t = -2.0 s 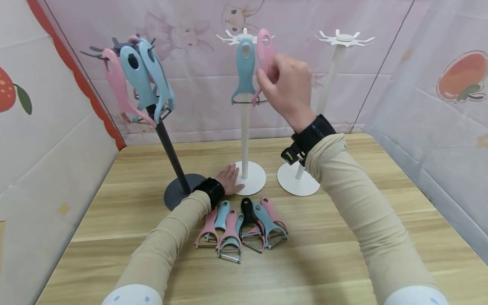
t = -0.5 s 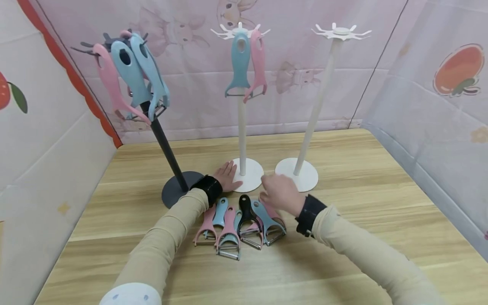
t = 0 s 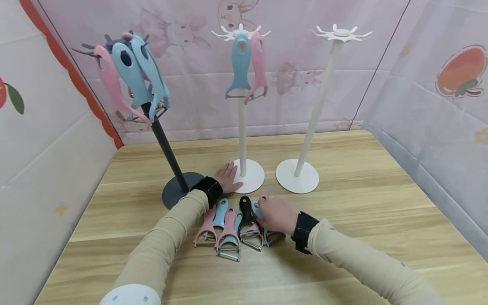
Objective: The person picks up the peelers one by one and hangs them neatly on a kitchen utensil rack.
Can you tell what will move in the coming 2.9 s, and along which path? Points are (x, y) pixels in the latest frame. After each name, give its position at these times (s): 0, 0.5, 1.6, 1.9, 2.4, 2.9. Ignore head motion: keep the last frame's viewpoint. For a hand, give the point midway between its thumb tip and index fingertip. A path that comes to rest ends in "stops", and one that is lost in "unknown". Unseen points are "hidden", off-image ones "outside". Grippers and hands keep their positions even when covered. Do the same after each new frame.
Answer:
blue peeler: (259, 214) (259, 216) (281, 137) (288, 98) (280, 57) (267, 62)
right hand: (256, 212) (257, 213) (278, 140) (284, 100) (277, 58) (265, 60)

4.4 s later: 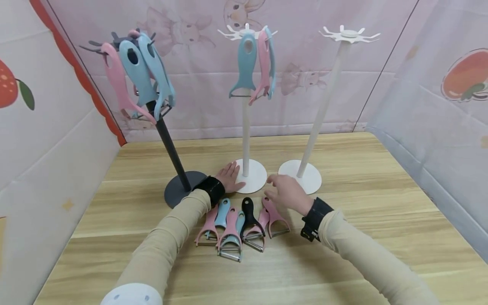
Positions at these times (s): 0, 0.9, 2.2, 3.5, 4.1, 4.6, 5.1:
pink peeler: (274, 216) (271, 210) (287, 62) (260, 29) stops
right hand: (263, 187) (267, 209) (285, 54) (272, 69) (254, 152) (245, 208) (240, 211)

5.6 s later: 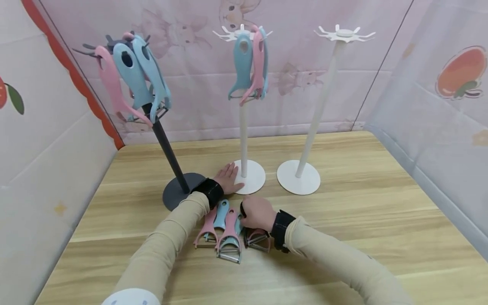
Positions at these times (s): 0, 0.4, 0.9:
black peeler: (244, 216) (251, 208) (278, 152)
right hand: (242, 218) (244, 202) (271, 149)

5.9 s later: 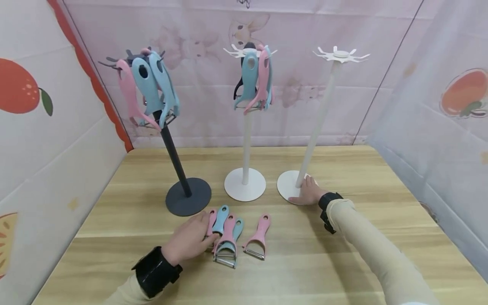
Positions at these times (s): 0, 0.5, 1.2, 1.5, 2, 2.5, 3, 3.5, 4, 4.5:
pink peeler: (211, 224) (212, 224) (208, 227) (209, 214) (245, 173) (290, 107) (318, 81) stops
left hand: (211, 224) (213, 224) (207, 225) (211, 208) (244, 168) (289, 109) (315, 84) (304, 108) (274, 148) (244, 195)

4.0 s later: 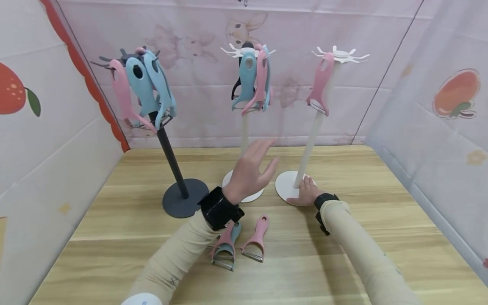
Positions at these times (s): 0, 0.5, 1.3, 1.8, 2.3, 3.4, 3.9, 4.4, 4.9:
blue peeler: (218, 226) (218, 226) (221, 219) (215, 220) (244, 186) (295, 93) (307, 78) stops
left hand: (273, 150) (242, 196) (215, 226) (212, 222) (241, 184) (290, 92) (303, 74) (297, 95) (293, 145)

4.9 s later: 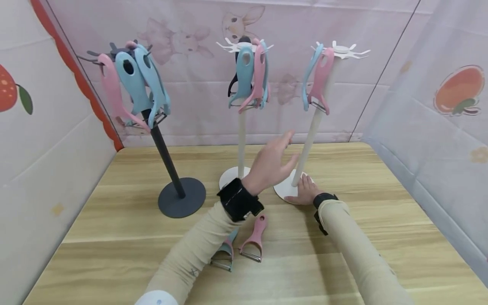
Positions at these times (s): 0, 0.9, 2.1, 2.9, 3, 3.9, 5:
pink peeler: (225, 240) (225, 240) (228, 232) (263, 172) (269, 165) (326, 92) (336, 82)
left hand: (292, 143) (232, 222) (223, 231) (260, 171) (266, 164) (321, 95) (293, 121)

